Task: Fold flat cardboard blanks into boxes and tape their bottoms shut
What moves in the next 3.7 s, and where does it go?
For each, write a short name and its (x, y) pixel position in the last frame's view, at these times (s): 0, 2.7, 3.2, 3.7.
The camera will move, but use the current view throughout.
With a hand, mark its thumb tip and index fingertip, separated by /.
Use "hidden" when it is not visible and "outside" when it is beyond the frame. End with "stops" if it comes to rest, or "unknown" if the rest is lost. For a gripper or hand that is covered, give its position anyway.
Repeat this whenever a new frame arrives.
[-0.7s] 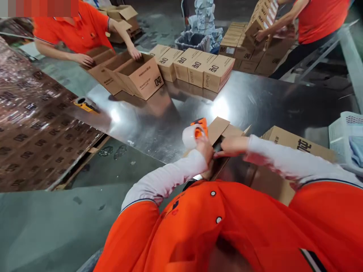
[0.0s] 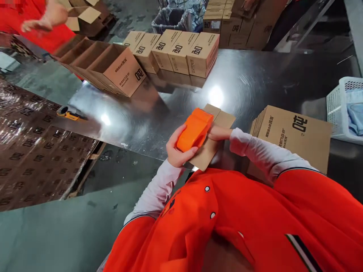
orange tape dispenser: (194, 130) (178, 179) (167, 168) (158, 160)
brown cardboard box: (213, 136) (204, 132) (185, 113) (160, 89)
left hand: (198, 150)/(185, 126) (178, 194)/(176, 177) unknown
right hand: (200, 132)/(193, 132) (203, 105)/(217, 108) unknown

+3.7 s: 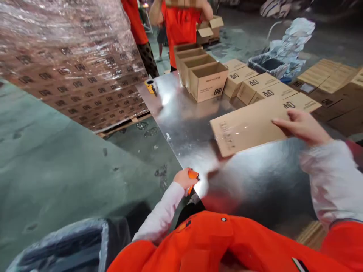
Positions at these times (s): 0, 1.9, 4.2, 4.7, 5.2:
orange tape dispenser: (192, 178) hidden (278, 207) (287, 206) (287, 207)
brown cardboard box: (250, 127) hidden (224, 93) stops
brown cardboard box: hidden hidden (291, 216) (279, 209) (272, 206)

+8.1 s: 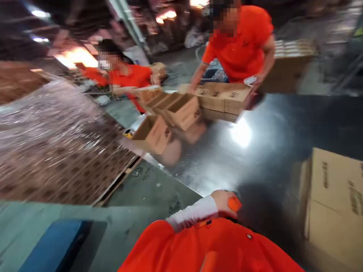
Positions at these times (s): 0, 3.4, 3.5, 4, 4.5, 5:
orange tape dispenser: (234, 203) hidden hidden (199, 150) (199, 152) (198, 154)
brown cardboard box: (337, 200) (230, 163) (236, 167) (230, 170) (237, 160) (225, 160)
left hand: (236, 220)/(237, 204) (212, 158)/(212, 156) (209, 162)/(209, 160) (212, 158)/(211, 156) unknown

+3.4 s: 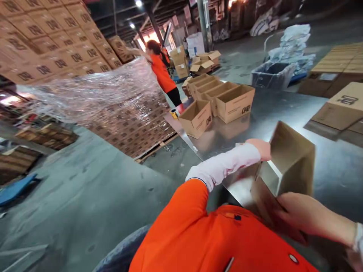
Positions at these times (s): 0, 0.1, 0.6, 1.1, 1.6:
brown cardboard box: (284, 172) (292, 180) (280, 180) (293, 173) (278, 167)
right hand: (276, 210)/(286, 217) (268, 192)/(275, 195) unknown

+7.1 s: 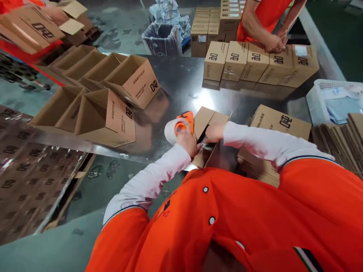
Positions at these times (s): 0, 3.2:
orange tape dispenser: (180, 127) (174, 190)
brown cardboard box: (210, 136) (200, 135)
left hand: (196, 140)/(191, 136) (174, 208)/(172, 188)

